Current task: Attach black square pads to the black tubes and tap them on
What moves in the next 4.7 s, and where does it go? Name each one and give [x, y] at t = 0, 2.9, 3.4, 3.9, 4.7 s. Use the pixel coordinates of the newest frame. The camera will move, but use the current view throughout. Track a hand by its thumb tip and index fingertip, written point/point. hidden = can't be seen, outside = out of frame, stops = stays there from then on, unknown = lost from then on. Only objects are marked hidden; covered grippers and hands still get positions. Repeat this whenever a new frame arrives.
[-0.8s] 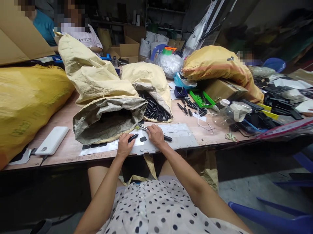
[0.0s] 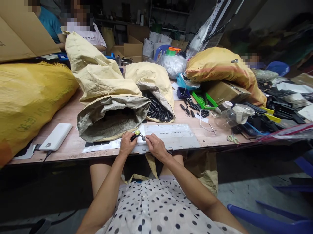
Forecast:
small hammer with black handle: [151, 142] [155, 131] [155, 131] [157, 132] [150, 143]
right hand: [146, 139]/[143, 138] [147, 128]/[147, 127] [147, 128]/[147, 127] [148, 128]/[147, 127] [145, 139]/[142, 138]

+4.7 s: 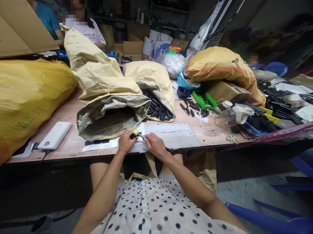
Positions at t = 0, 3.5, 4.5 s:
small hammer with black handle: [150, 142] [156, 131] [156, 141]
black tube: hidden [111, 118] [135, 136]
left hand: [136, 137]/[136, 135] [116, 118]/[115, 117] [137, 136]/[138, 135]
right hand: [145, 138]/[142, 137] [148, 128]/[148, 128] [150, 136]/[147, 135]

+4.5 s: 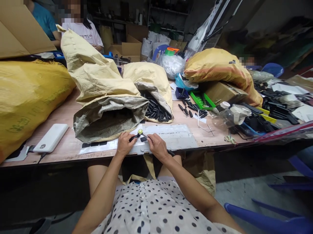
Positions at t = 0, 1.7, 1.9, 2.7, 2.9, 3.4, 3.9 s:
small hammer with black handle: [155, 142] [155, 133] [155, 133] [154, 133] [154, 133] [156, 138] [151, 141]
black tube: [134, 138] [137, 167] hidden hidden hidden hidden hidden
left hand: [135, 137]/[136, 136] [137, 170]/[137, 169] unknown
right hand: [149, 137]/[146, 136] [147, 130]/[147, 129] [147, 130]/[147, 129] [146, 130]/[146, 129] [146, 130]/[146, 129] [148, 133]/[145, 130] [145, 138]/[141, 135]

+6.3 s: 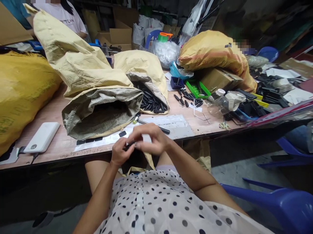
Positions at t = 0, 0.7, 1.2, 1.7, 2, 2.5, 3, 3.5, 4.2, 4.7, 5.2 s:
small hammer with black handle: [153, 126] [153, 126] [152, 127] [152, 127] [152, 126] [152, 125] [150, 133] [149, 136] [151, 125] [149, 126] [148, 126]
black tube: hidden hidden hidden hidden [116, 114] [129, 132] [129, 131] [129, 131] [130, 131] [131, 136] hidden
left hand: [133, 143]/[132, 142] [139, 151]/[136, 154] unknown
right hand: [133, 144]/[124, 143] [144, 123]/[144, 123] [144, 124]/[144, 123] [144, 124]/[144, 123] [144, 124]/[143, 122] [146, 123]/[146, 122] [146, 131]/[142, 128] [144, 135]/[138, 129] [144, 124]/[141, 121] stops

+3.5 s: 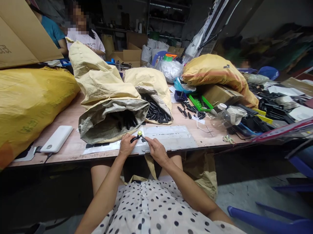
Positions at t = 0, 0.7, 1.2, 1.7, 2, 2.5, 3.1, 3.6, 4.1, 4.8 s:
small hammer with black handle: [153, 145] [156, 134] [153, 135] [153, 135] [153, 135] [152, 134] [155, 138] [154, 144] [153, 143] [154, 135]
black tube: hidden hidden hidden hidden hidden [120, 124] [134, 137] [134, 138] [135, 138] [135, 142]
left hand: [136, 139]/[137, 137] [136, 140]/[137, 138] [137, 145]/[138, 143] [138, 166]/[139, 166] [143, 153]/[143, 156] [121, 126]/[120, 126] [135, 139]/[135, 137] [135, 139]/[136, 137] [135, 139]/[136, 138] [135, 143]/[136, 142]
right hand: [149, 143]/[143, 137] [149, 133]/[146, 130] [148, 132]/[147, 131] [147, 132]/[147, 131] [147, 132]/[147, 131] [147, 132]/[146, 131] [147, 136]/[144, 131] [150, 143]/[145, 137] [148, 140]/[143, 135] [148, 132]/[147, 131]

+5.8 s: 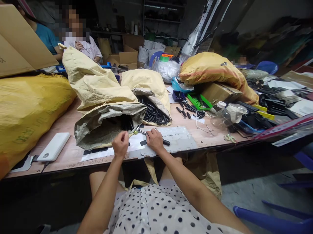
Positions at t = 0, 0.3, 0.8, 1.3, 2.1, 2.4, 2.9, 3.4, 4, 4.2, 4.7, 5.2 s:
small hammer with black handle: [153, 137] [152, 137] [153, 137] [154, 142] [152, 144] [154, 138] [153, 137] [152, 138] [154, 138] [153, 138] [153, 137] [153, 144]
black tube: hidden hidden [133, 141] [133, 141] [133, 140] [133, 142] [131, 143] [135, 169] hidden hidden hidden hidden
left hand: [125, 134]/[127, 134] [123, 123]/[124, 123] [133, 142]/[134, 139] [134, 142]/[135, 140] [134, 142]/[135, 140] [134, 143]/[134, 141] [130, 145]/[131, 142] [138, 170]/[139, 169] [136, 142]/[136, 145] [126, 130]/[124, 130] [132, 142]/[133, 139] [133, 142]/[134, 138]

